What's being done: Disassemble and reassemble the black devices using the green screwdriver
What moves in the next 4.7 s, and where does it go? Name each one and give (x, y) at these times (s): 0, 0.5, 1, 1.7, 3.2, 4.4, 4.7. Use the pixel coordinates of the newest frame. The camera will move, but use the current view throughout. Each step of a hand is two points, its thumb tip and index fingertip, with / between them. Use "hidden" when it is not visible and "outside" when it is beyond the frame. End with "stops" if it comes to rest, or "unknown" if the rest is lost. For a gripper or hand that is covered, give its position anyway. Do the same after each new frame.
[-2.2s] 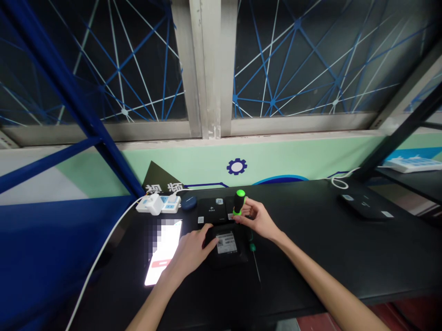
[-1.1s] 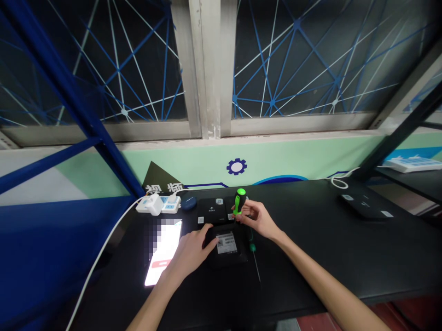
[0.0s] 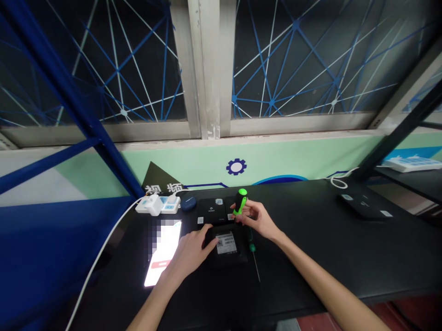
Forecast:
right hand: (236, 219)/(232, 210) (234, 220)/(234, 212) (234, 221)/(236, 216) (233, 222)/(232, 213) (233, 223)/(234, 212) (233, 225)/(235, 215) (236, 222)/(235, 220)

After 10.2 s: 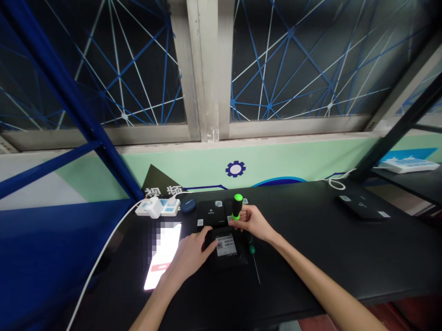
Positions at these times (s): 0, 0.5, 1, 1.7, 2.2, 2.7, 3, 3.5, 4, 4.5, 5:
green and black thick-handled screwdriver: (236, 210) (234, 212) (235, 212) (235, 210) (237, 212) (236, 207) (244, 198) (245, 201) (247, 201) (257, 207) (256, 208)
left hand: (216, 239)/(214, 231) (215, 240)/(213, 231) (215, 240)/(214, 231) (215, 240)/(213, 232) (215, 240)/(213, 231) (215, 240)/(213, 231) (211, 237)/(204, 239) (210, 247)/(201, 259) (217, 244)/(219, 228) (223, 249)/(224, 227) (226, 255)/(222, 233)
right hand: (229, 226)/(233, 221) (231, 227)/(236, 226) (230, 228)/(238, 223) (229, 226)/(235, 220) (230, 230)/(234, 223) (231, 222)/(238, 221) (237, 209)/(241, 212) (237, 210)/(240, 214) (240, 210)/(241, 214) (248, 215)/(247, 219) (247, 216)/(246, 220)

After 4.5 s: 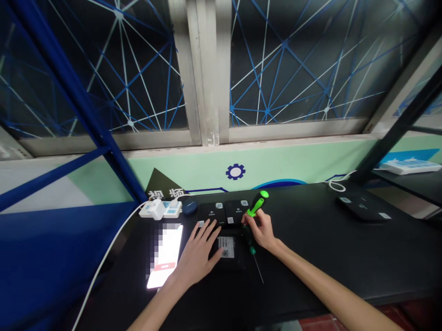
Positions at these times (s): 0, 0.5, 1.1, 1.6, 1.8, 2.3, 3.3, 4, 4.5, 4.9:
green and black thick-handled screwdriver: (255, 208) (254, 209) (251, 212) (242, 218) (243, 218) (241, 215) (241, 215) stops
left hand: (223, 249)/(223, 228) (225, 256)/(222, 234) (221, 245)/(219, 234) (215, 240)/(216, 234) (222, 253)/(221, 233) (225, 272)/(223, 232) (224, 271)/(223, 232) (224, 268)/(222, 230) stops
right hand: (246, 216)/(245, 220) (245, 217)/(245, 221) (243, 220)/(241, 224) (237, 225)/(237, 229) (237, 225)/(238, 229) (235, 225)/(238, 230) (237, 225)/(235, 230) stops

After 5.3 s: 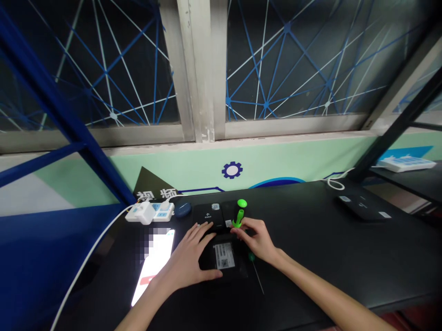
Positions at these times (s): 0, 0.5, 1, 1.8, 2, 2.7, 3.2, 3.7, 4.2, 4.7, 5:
left hand: (220, 276)/(219, 235) (220, 276)/(219, 235) (220, 275)/(219, 234) (216, 253)/(214, 227) (217, 260)/(214, 229) (217, 274)/(216, 234) (218, 273)/(216, 234) (218, 270)/(216, 234) (217, 269)/(216, 234) unknown
right hand: (232, 229)/(236, 236) (235, 227)/(228, 229) (234, 227)/(230, 230) (233, 228)/(232, 234) (234, 228)/(232, 233) (234, 226)/(233, 229) (235, 225)/(231, 229) (235, 226)/(231, 230) (232, 229)/(233, 235) (232, 228)/(230, 231) (231, 230)/(235, 236)

